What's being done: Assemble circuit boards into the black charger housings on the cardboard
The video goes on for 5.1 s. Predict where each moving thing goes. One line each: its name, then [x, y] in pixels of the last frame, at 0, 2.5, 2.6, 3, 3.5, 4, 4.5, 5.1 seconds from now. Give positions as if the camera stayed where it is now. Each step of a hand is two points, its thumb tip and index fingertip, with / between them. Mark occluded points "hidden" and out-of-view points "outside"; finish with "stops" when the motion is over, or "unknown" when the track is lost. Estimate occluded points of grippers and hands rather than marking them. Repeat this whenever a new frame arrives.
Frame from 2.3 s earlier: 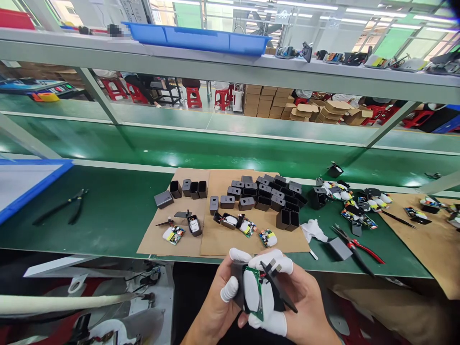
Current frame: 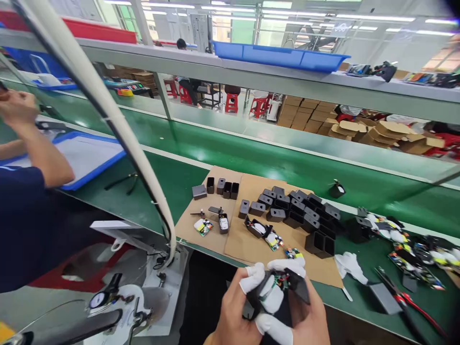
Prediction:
black charger housing: [257, 294] hidden hidden hidden [256, 295] [265, 296] [268, 277] [266, 278]
green circuit board with white pads and black cap: [274, 290] [275, 303] [275, 303] [274, 300] [270, 291] [264, 271] hidden hidden
right hand: [261, 322]/[277, 270] [277, 328]/[299, 301] [273, 329]/[300, 299] [272, 323]/[297, 294] [260, 307]/[283, 281] [274, 326]/[282, 282] [274, 269]/[277, 258] [274, 266]/[271, 254]

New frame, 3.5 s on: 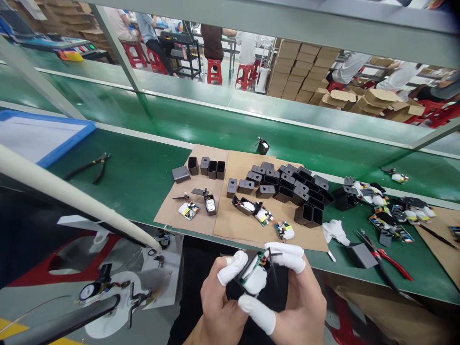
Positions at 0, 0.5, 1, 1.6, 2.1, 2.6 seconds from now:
black charger housing: [241, 278] [251, 278] [254, 257] [253, 259] [254, 263] [255, 258]
green circuit board with white pads and black cap: [255, 274] [250, 252] hidden hidden hidden hidden
left hand: [256, 287]/[247, 266] [245, 271]/[246, 248] [263, 275]/[243, 244] [262, 275]/[238, 243] [263, 286]/[241, 245] [262, 273]/[244, 242]
right hand: [246, 291]/[270, 262] [261, 302]/[269, 261] [260, 249]/[264, 237] [260, 246]/[257, 233] [259, 259]/[259, 233] [254, 247]/[255, 236]

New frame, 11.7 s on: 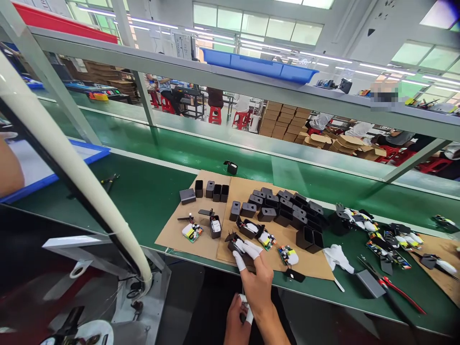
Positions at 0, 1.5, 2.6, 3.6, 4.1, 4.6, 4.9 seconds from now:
black charger housing: [239, 249] [236, 251] [260, 156] [277, 167] stops
green circuit board with white pads and black cap: hidden hidden [262, 155] [280, 163] stops
green circuit board with white pads and black cap: [288, 255] [288, 255] [288, 255] [288, 255] [288, 255] [300, 261] [311, 280]
right hand: [241, 254]/[241, 242] [236, 256]/[233, 246] [258, 159]/[261, 155] unknown

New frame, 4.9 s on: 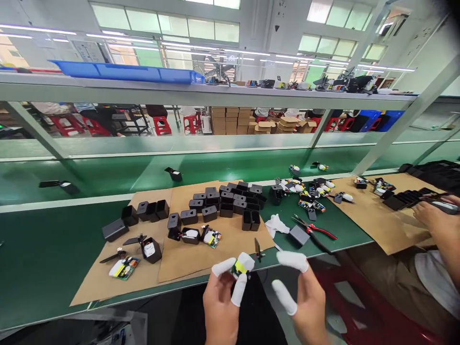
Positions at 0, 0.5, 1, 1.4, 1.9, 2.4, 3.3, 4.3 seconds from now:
green circuit board with white pads and black cap: [244, 265] [294, 269] [302, 284] [283, 304] [293, 318] outside outside outside
black charger housing: [247, 219] [247, 219] [251, 248] [249, 308] [242, 324] outside outside outside
left hand: [242, 276]/[235, 263] [256, 253]/[252, 239] [252, 262]/[257, 263] [249, 326]/[235, 280] [229, 341]/[233, 301] [216, 309]/[236, 330] [226, 309]/[243, 315] [222, 304]/[236, 311]
right hand: [266, 280]/[270, 259] [295, 273]/[290, 260] [303, 295]/[304, 271] [293, 323]/[289, 280] outside/[293, 288] outside/[269, 327] outside/[249, 325] outside/[235, 318]

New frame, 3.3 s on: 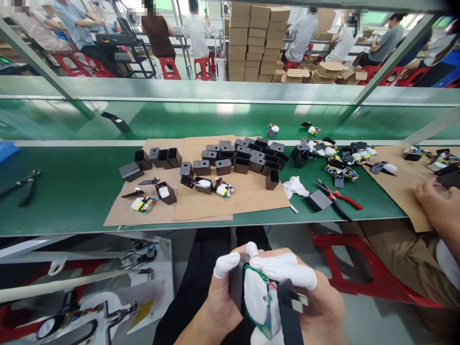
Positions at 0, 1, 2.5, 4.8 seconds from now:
green circuit board with white pads and black cap: [259, 299] [247, 283] [245, 278] [244, 293]
right hand: outside/[267, 274] [238, 308]/[249, 263] [237, 308]/[248, 263] [237, 321]/[248, 275]

